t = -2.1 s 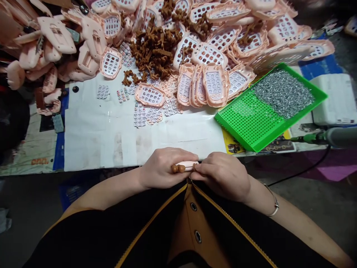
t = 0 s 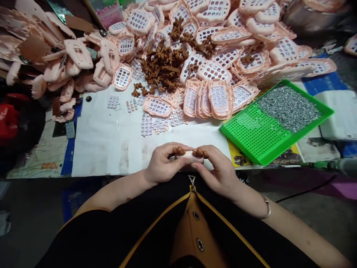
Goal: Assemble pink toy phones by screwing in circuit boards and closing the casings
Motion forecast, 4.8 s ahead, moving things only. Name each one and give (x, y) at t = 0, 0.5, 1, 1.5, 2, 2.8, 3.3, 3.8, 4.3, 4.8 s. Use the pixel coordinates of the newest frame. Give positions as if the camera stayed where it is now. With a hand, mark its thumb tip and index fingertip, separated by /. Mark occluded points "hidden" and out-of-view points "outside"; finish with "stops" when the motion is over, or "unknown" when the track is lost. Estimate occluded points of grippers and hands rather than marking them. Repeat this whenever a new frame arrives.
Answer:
pink toy phone with brown antlers: (189, 154) (200, 160) (211, 157) (196, 156) (197, 164) (196, 160) (195, 155) (191, 150) (186, 161) (190, 175)
left hand: (194, 160)/(192, 151) (196, 166)/(199, 153) (208, 167)/(205, 149) (190, 160)/(192, 151) (196, 164)/(197, 162) (196, 161)/(199, 154) (193, 156)/(198, 151) (189, 153)/(193, 145) (184, 161)/(185, 160) (196, 181)/(188, 174)
right hand: (195, 163)/(194, 158) (203, 167)/(204, 160) (222, 161)/(216, 153) (207, 164)/(209, 154) (203, 168)/(209, 175) (203, 163)/(202, 158) (197, 158)/(199, 155) (194, 154)/(196, 148) (190, 166)/(193, 164) (192, 182)/(203, 179)

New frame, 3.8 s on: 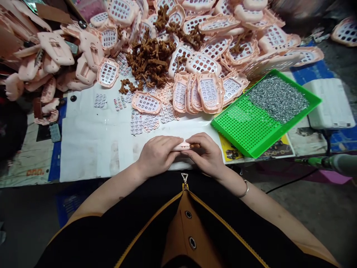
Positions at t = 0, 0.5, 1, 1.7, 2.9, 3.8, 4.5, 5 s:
pink toy phone with brown antlers: (181, 147) (176, 158) (181, 173) (181, 163) (171, 150) (193, 160) (180, 149) (181, 153)
left hand: (179, 150)/(183, 142) (175, 159)/(176, 157) (187, 178)/(180, 172) (186, 170)/(186, 160) (177, 157)/(177, 144) (197, 170)/(201, 157) (183, 157)/(181, 143) (176, 161)/(174, 147)
right hand: (185, 151)/(186, 144) (180, 163)/(183, 161) (183, 179)/(195, 175) (185, 171)/(195, 167) (180, 156)/(180, 148) (199, 165)/(199, 160) (193, 159)/(193, 144) (186, 159)/(182, 149)

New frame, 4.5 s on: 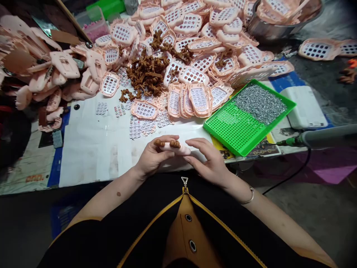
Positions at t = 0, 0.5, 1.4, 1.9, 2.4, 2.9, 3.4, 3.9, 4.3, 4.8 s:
pink toy phone with brown antlers: (175, 148) (175, 152) (180, 159) (174, 165) (182, 174) (184, 175) (181, 161) (184, 156) (184, 156) (168, 143)
left hand: (177, 155)/(175, 143) (170, 159)/(168, 147) (194, 169)/(189, 161) (192, 177)/(189, 168) (188, 178)/(188, 172) (191, 187)/(192, 174) (184, 170)/(185, 158) (185, 163)/(187, 150) (182, 167)/(181, 148) (153, 140)/(163, 135)
right hand: (187, 158)/(185, 143) (180, 158)/(176, 149) (186, 156)/(186, 158) (181, 170)/(181, 171) (188, 181)/(189, 172) (195, 177)/(195, 176) (184, 167)/(182, 161) (187, 160)/(184, 156) (185, 163)/(183, 152) (174, 158)/(169, 146)

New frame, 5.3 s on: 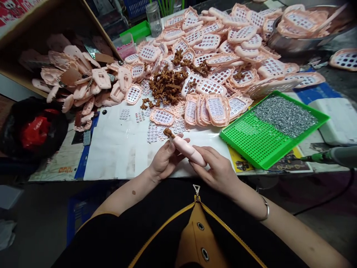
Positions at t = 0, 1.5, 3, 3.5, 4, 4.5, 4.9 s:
pink toy phone with brown antlers: (188, 150) (198, 160) (197, 152) (199, 144) (224, 157) stops
grey electric screwdriver: (343, 156) (343, 156) (343, 156) (343, 156) outside outside outside
left hand: (174, 142)/(181, 136) (195, 163)/(198, 155) (199, 153)/(202, 144) (195, 138)/(202, 138) (231, 155)/(234, 151) (233, 152)/(232, 152) (232, 152)/(230, 152)
right hand: (194, 162)/(189, 148) (197, 163)/(198, 157) (207, 140)/(206, 137) (237, 168)/(232, 164) outside (305, 112)/(320, 93) (293, 111)/(310, 95)

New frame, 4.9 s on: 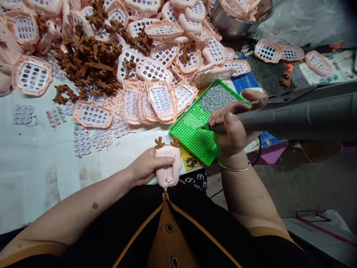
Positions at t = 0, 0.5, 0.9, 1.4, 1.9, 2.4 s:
grey electric screwdriver: (290, 115) (269, 166) (246, 188) (229, 194) (279, 130) (272, 114)
right hand: (225, 115)/(239, 95) (257, 166)/(239, 165) (215, 185)/(230, 149) (182, 191)/(186, 173) (236, 127)/(252, 103) (216, 117)/(227, 98)

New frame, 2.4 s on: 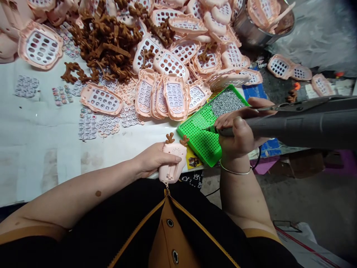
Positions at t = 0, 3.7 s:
pink toy phone with brown antlers: (172, 162) (168, 181)
grey electric screwdriver: (296, 124) (338, 197)
left hand: (183, 161)/(180, 156) (177, 187)/(183, 174)
right hand: (236, 120)/(250, 102) (178, 198)/(186, 180)

